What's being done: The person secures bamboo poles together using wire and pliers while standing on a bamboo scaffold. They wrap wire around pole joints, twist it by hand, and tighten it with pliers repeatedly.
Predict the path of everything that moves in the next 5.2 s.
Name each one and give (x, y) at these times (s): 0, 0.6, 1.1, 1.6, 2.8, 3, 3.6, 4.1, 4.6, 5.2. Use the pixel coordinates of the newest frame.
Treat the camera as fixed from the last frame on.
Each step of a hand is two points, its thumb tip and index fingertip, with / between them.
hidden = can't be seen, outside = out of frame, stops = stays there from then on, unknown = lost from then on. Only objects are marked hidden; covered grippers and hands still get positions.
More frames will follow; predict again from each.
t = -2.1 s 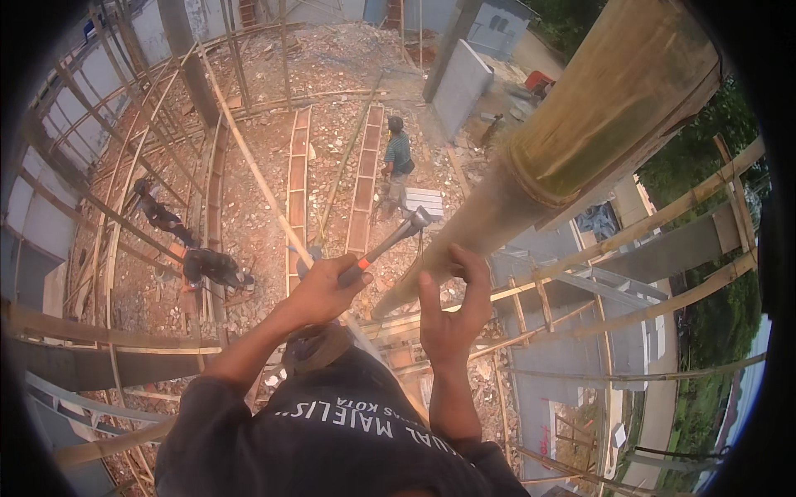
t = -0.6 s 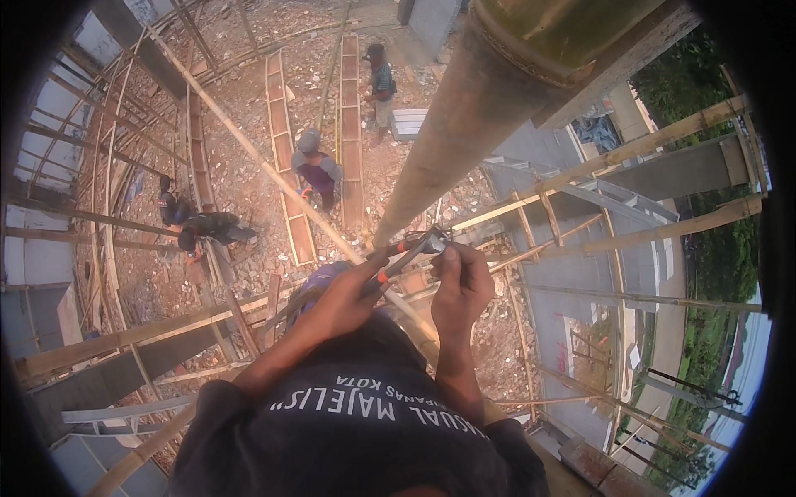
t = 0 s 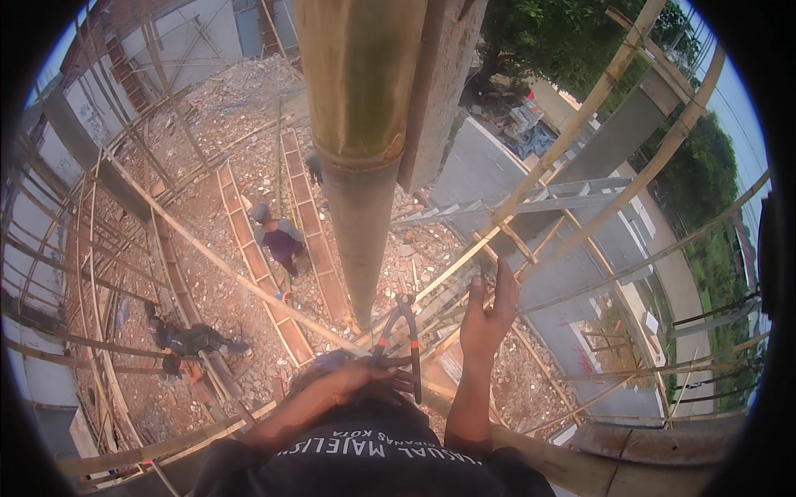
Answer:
black pliers with orange bands: (399, 338) (423, 343) (414, 370) (491, 315) (654, 22) (649, 32) (615, 21) (653, 136) hidden hidden
left hand: (398, 370)/(412, 363) (419, 379)/(418, 349) (401, 377)/(398, 363) (390, 371)/(391, 358) (373, 360)/(372, 348) (368, 361)/(366, 352) (376, 357)/(372, 347) (323, 360)/(326, 355) (326, 375)/(327, 385) (337, 396)/(336, 383)
right hand: (484, 284)/(506, 268) (411, 335)/(405, 332) (430, 346)/(416, 350) (501, 305)/(494, 301) unknown

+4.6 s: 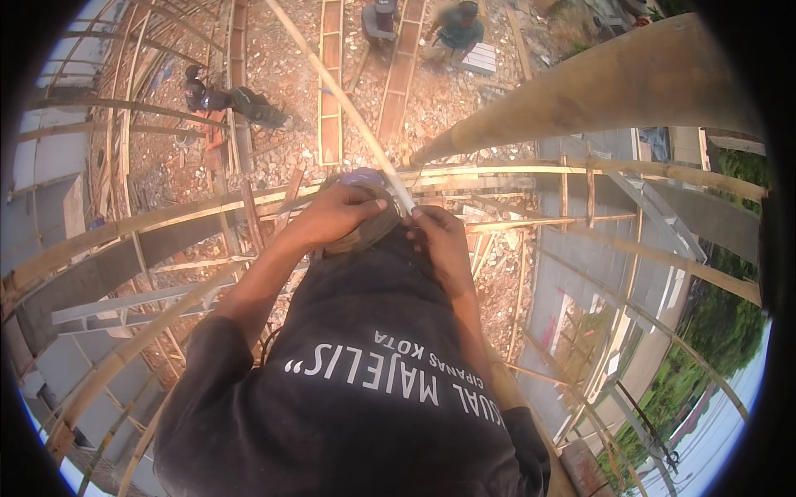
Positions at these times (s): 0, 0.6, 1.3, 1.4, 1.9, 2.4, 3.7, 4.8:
left hand: (384, 206)/(374, 216) (381, 238)/(386, 219) (386, 236)/(395, 212) (384, 237)/(396, 211) (384, 227)/(389, 213) stops
right hand: (416, 212)/(411, 212) (397, 228)/(400, 221) (399, 229)/(403, 224) (401, 229)/(408, 227) (401, 229)/(414, 233) (403, 228)/(408, 226) (406, 221)/(396, 225) (404, 227)/(395, 229)

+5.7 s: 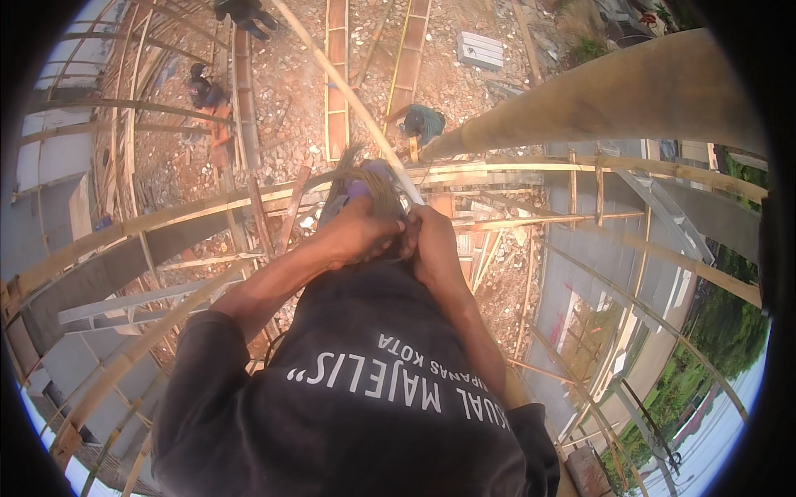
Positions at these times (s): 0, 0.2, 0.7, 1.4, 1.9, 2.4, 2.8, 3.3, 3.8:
coiled bundle of tie wire: (379, 198) (382, 197) (388, 195) (382, 215) (382, 225) (403, 211) (399, 201) (385, 208) (385, 204)
thin strand of tie wire: (408, 234) (417, 252) (427, 274) (466, 310) (545, 274) (569, 274) (556, 288) (496, 250) (517, 195)
left hand: (400, 228)/(396, 227) (407, 233)/(402, 232) (410, 233)/(408, 227) (415, 207)/(411, 215) (416, 206)/(406, 218) (412, 231)/(409, 217) (406, 217)/(400, 205) (388, 233)/(388, 200) (383, 225)/(386, 200)
right hand: (415, 204)/(409, 219) (415, 186)/(414, 202) (419, 189)/(417, 207) (539, 317)/(512, 299) (587, 288)/(582, 262) (590, 293)/(589, 268) (562, 305)/(563, 278) (504, 259)/(494, 240) (520, 198)/(500, 193)

